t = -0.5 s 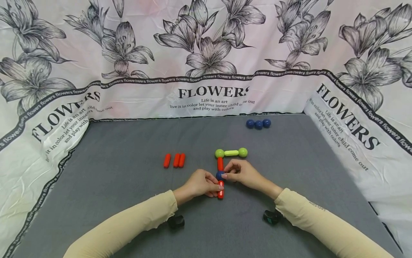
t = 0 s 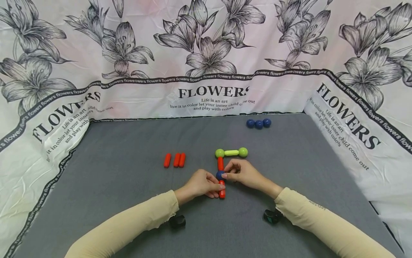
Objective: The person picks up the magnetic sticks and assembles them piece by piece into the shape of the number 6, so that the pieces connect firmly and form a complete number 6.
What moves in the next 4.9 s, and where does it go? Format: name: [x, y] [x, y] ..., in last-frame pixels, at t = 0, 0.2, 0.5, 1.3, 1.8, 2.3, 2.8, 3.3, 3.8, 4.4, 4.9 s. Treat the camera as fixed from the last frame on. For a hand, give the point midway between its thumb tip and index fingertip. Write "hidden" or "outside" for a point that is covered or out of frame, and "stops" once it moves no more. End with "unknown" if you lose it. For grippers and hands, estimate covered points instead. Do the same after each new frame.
blue magnetic ball: [267, 123] [267, 123] [267, 123] [267, 123] [267, 123] [267, 123] [267, 123] [267, 123] [267, 122] [270, 121] [261, 114]
right hand: [227, 174] [227, 174] [227, 174] [226, 173] [237, 156] [263, 124] [272, 117] [270, 120] [270, 121] [273, 119] [265, 113]

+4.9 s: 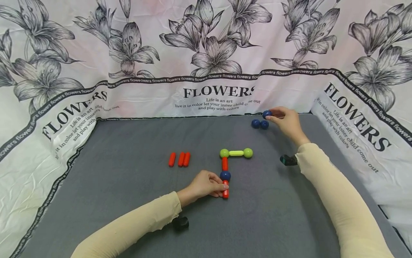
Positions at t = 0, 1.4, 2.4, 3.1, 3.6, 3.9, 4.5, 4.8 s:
blue magnetic ball: [267, 115] [223, 212] [226, 203] stops
left hand: [229, 187] [229, 186] [229, 185] [228, 186] [226, 195] [227, 199] stops
right hand: [270, 113] [226, 210] [229, 202] [229, 202] [233, 189] [225, 169] [198, 156] [192, 155]

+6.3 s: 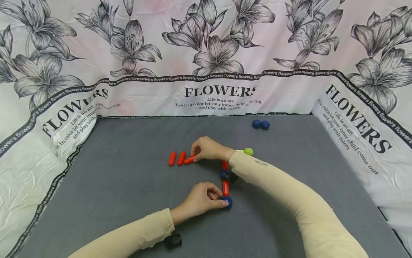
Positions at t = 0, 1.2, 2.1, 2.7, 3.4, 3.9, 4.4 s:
red magnetic stick: [191, 160] [227, 162] [240, 175] stops
right hand: [196, 159] [231, 162] [244, 176] [243, 176] [242, 175] [242, 173] [227, 157]

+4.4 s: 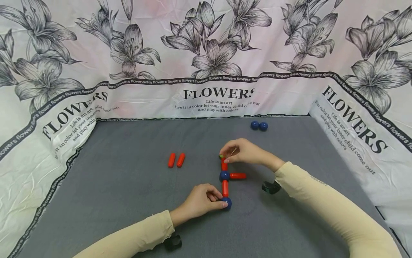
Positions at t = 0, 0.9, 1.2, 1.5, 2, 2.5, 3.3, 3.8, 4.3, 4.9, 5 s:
red magnetic stick: [181, 160] [181, 160] [181, 160] [181, 160] [183, 160] [182, 161] [188, 154] [215, 157] [239, 180] [242, 200] [242, 201]
right hand: [226, 158] [193, 150] [189, 153] [187, 153] [188, 156] [189, 158] [197, 152] [222, 157] [246, 181] [249, 201] [248, 201]

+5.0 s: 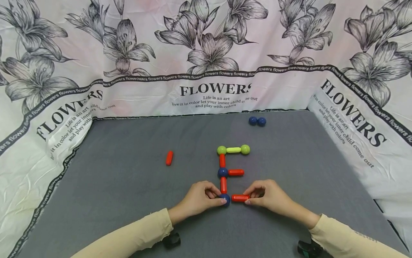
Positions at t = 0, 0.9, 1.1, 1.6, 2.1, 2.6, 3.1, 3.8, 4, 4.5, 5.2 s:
blue magnetic ball: [261, 122] [261, 122] [261, 122] [261, 122] [261, 122] [261, 122] [262, 122] [264, 123] [264, 124] [261, 135] [255, 162]
left hand: [226, 198] [226, 199] [226, 198] [225, 195] [228, 171] [235, 170] stops
right hand: [247, 198] [246, 200] [246, 200] [247, 197] [259, 149] [267, 121] [263, 120] [265, 122] [266, 122] [264, 133] [257, 160]

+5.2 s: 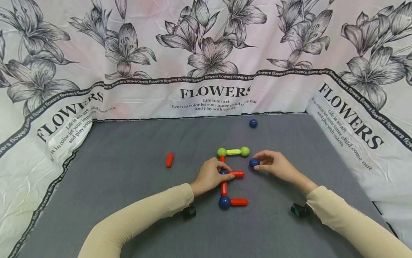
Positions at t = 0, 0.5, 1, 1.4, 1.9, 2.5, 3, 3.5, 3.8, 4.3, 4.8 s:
blue magnetic ball: [254, 163] [250, 172] stops
left hand: [236, 174] [236, 174] [235, 174] [235, 174] [236, 174] [235, 173] [219, 163] [184, 150] [175, 153] [175, 157] [175, 158]
right hand: [256, 162] [252, 171] stops

